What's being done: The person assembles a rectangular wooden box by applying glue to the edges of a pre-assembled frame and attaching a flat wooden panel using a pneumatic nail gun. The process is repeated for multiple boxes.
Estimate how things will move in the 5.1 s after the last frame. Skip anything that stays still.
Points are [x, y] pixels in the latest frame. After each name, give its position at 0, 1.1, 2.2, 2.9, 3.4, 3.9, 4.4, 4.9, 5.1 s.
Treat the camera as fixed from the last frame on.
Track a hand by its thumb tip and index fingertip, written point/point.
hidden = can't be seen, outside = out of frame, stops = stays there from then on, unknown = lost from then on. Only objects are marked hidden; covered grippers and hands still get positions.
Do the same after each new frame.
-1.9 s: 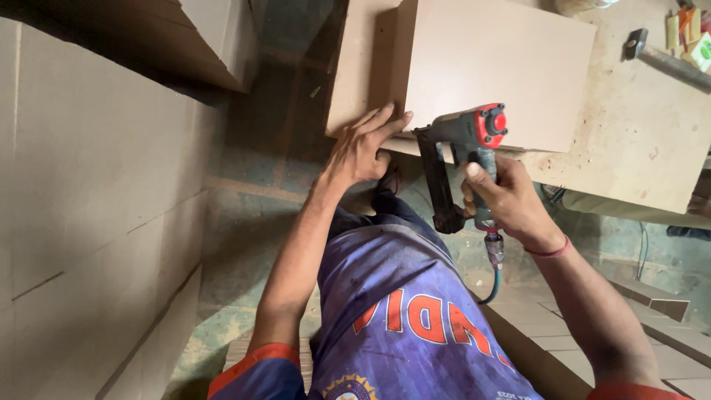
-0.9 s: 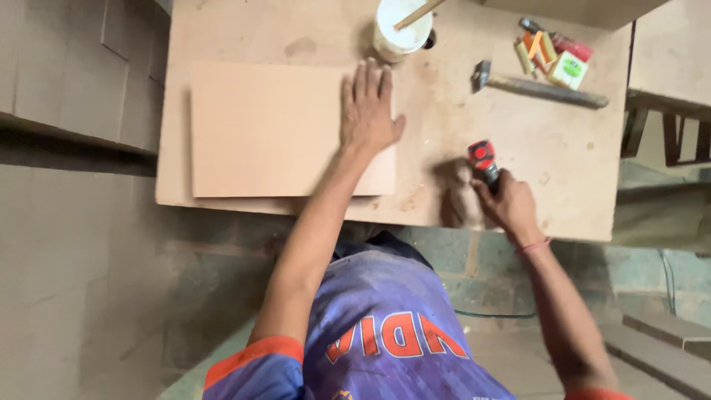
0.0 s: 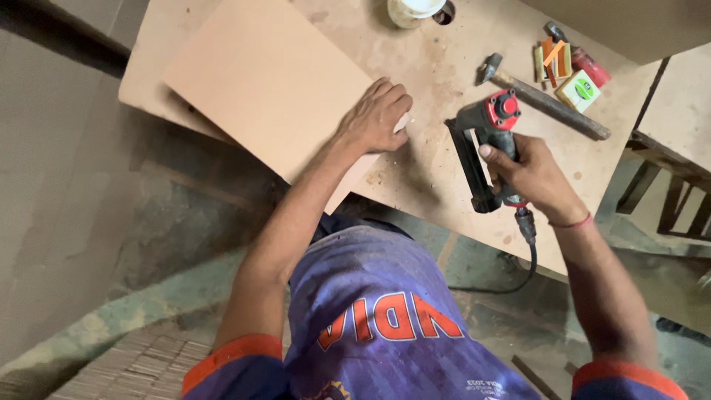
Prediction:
red and grey pneumatic nail gun: [489, 150] [449, 135] [420, 144] [401, 168] [399, 173] [387, 193] [394, 189] [452, 145] [464, 134]
rectangular wooden box: [283, 94] [286, 106] [290, 99] [295, 100] [298, 103] [311, 102] [311, 104] [300, 102] [304, 96]
left hand: [401, 131]/[405, 107] [381, 157]/[383, 137] [355, 182]/[355, 166] [334, 197]/[334, 181] [331, 196]/[332, 179] [332, 208]/[336, 182] [338, 213]/[337, 185] [352, 194]/[330, 181] [330, 179]/[276, 160]
right hand: [482, 149]/[491, 165] [441, 133]/[469, 163] [415, 148]/[443, 168] [401, 174]/[427, 188] [398, 180]/[422, 194] [383, 203]/[412, 214] [393, 196]/[414, 209] [441, 144]/[455, 156] [452, 136]/[466, 141]

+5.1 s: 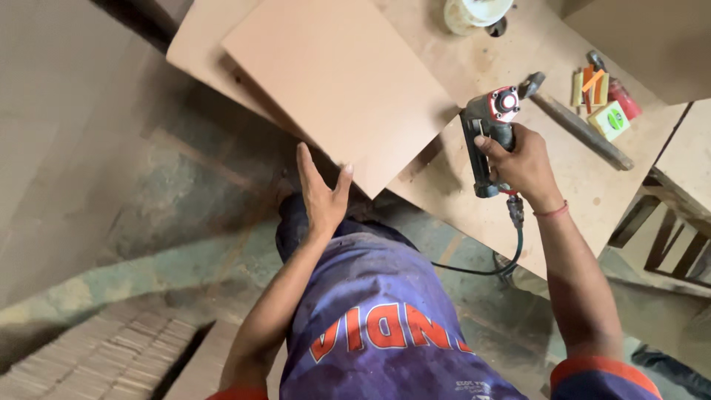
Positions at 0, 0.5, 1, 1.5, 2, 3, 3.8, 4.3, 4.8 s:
red and grey pneumatic nail gun: [491, 141] [425, 203] [400, 202] [500, 199] [486, 163] [474, 158] [444, 167] [408, 173] [402, 168]
rectangular wooden box: [339, 83] [356, 63] [361, 59] [347, 79] [347, 80] [345, 80] [350, 80] [357, 74] [351, 70]
left hand: [353, 169]/[301, 143] [295, 95]/[289, 40] [397, 34]/outside [416, 149]/[427, 111] [406, 149]/[415, 135] [395, 150]/[405, 134] [368, 159]/[374, 145] [327, 167]/[334, 151] [319, 163]/[326, 148]
right hand: [480, 141]/[493, 148] [431, 222]/[420, 205] [388, 220]/[398, 209] [510, 188]/[496, 216] [495, 142]/[485, 172] [479, 145]/[476, 177] [445, 154]/[447, 184] [410, 166]/[417, 195] [401, 163]/[410, 189]

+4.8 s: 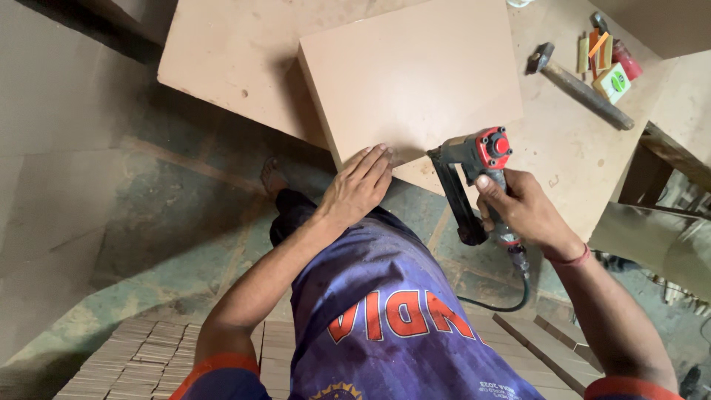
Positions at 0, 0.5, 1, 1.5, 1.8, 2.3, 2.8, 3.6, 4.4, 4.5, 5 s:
red and grey pneumatic nail gun: [475, 183] [440, 193] [435, 198] [416, 205] [418, 203] [543, 153] [508, 196] [553, 111] [546, 112] [544, 114] [504, 139]
rectangular wooden box: [411, 83] [419, 77] [422, 81] [430, 80] [429, 79] [419, 79] [358, 66] [348, 37] [346, 46] [344, 46] [343, 41]
left hand: [380, 179]/[386, 163] [361, 181]/[369, 169] [366, 181]/[368, 168] [349, 192]/[365, 169] [350, 193]/[364, 168] [376, 179]/[368, 159] [248, 93]/[243, 70] [448, 109]/[451, 88] [443, 113]/[446, 97] [441, 117]/[443, 100] [407, 154]/[410, 134]
right hand: [477, 179]/[484, 204] [449, 191]/[461, 215] [445, 199]/[457, 224] [429, 206]/[444, 226] [429, 207]/[443, 226] [525, 159]/[530, 162] [487, 203]/[482, 197] [529, 98]/[540, 125] [517, 100]/[539, 132] [517, 104]/[537, 133] [492, 131]/[514, 152]

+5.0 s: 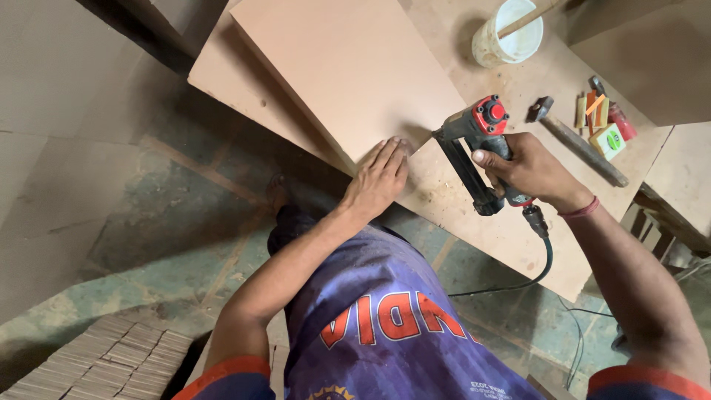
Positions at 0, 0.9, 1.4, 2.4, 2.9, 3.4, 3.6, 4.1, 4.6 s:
red and grey pneumatic nail gun: [478, 153] [449, 173] [436, 189] [489, 156] [524, 175] stops
rectangular wooden box: [347, 64] [351, 73] [363, 74] [338, 58] [317, 38] outside [384, 71] [381, 101] [371, 83]
wooden glue stick: [527, 19] [527, 19] [527, 19] [527, 19] [527, 19] [527, 19] [527, 19] [527, 19] outside
left hand: [396, 173]/[401, 155] [376, 183]/[383, 159] [371, 182]/[368, 157] [380, 161]/[377, 149] [325, 20]/outside outside outside/[287, 0] [283, 27]/[288, 18] outside
right hand: [475, 156]/[495, 178] [447, 182]/[470, 198] [432, 198]/[453, 208] [476, 170]/[500, 173] [439, 158]/[463, 147] [510, 140]/[499, 116] [484, 174]/[465, 153] [536, 72]/[545, 38] [549, 26]/[549, 13]

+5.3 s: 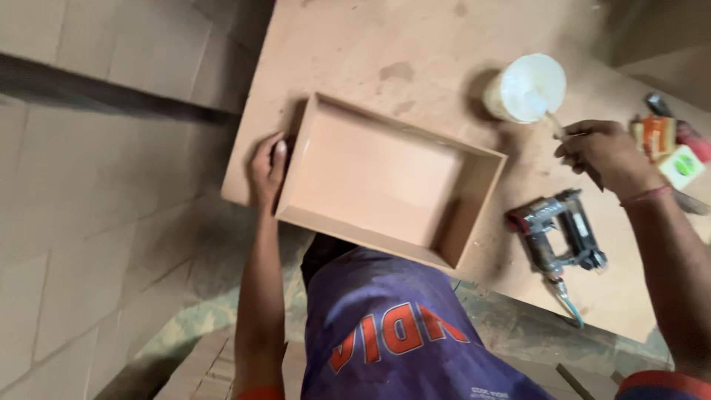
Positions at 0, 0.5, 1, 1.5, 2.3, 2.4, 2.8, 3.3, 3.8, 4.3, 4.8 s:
rectangular wooden box: [383, 183] [380, 187] [416, 177] [427, 177] [448, 191] [444, 188] [444, 190] [384, 142] [383, 144] [386, 146] [376, 180]
wooden glue stick: [558, 127] [592, 190] [496, 289] [484, 286] [356, 259] [382, 259] [402, 263] [439, 296] [425, 259] [362, 281] [457, 272]
left hand: [280, 144]/[281, 134] [286, 145]/[287, 138] [330, 161]/[326, 151] [341, 163]/[337, 153] [341, 176]/[383, 152] [338, 175]/[378, 153] [343, 171]/[368, 149] [380, 241]/[376, 235] [338, 205]/[349, 187] [320, 168]/[330, 145] [384, 250]/[389, 228]
right hand: [571, 142]/[561, 140] [581, 192]/[572, 195] [481, 288]/[490, 277] [460, 286]/[474, 274] [364, 278]/[371, 255] [394, 279]/[395, 259] [402, 282]/[408, 258] [429, 292]/[436, 277] [416, 270]/[418, 247] [374, 293]/[371, 269] [447, 262]/[460, 254]

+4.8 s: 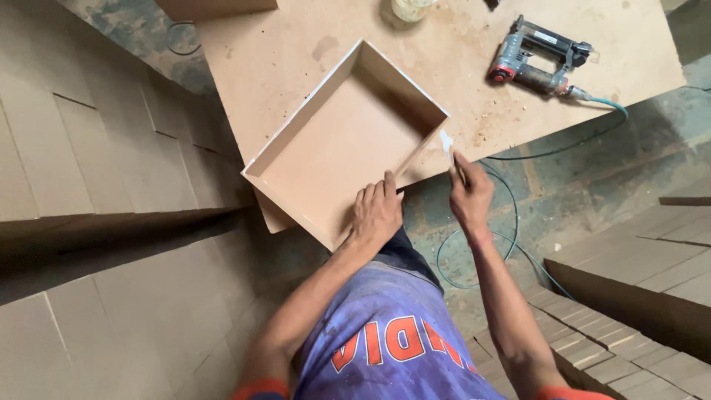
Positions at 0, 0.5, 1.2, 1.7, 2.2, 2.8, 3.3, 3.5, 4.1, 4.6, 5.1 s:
rectangular wooden box: [347, 144] [352, 138] [367, 130] [356, 117] [349, 117] [341, 119] [364, 142] [360, 132] [363, 133] [360, 127] [365, 133]
wooden glue stick: [457, 163] [413, 199] [376, 248] [465, 192] [437, 191] [409, 244] [489, 11] outside outside stops
left hand: [394, 196]/[385, 175] [296, 199]/[301, 177] [305, 206]/[298, 178] [394, 208]/[395, 191] [348, 204]/[337, 174] [312, 180]/[308, 169] [391, 198]/[380, 196] [385, 191]/[378, 187] [372, 189]/[348, 179] [363, 170]/[346, 154] [349, 135]/[320, 114]
right hand: [453, 168]/[458, 153] [432, 212]/[419, 188] [393, 268]/[374, 240] [461, 195]/[468, 178] [446, 210]/[438, 186] [428, 253]/[411, 230] [483, 12]/[482, 4] outside outside outside outside

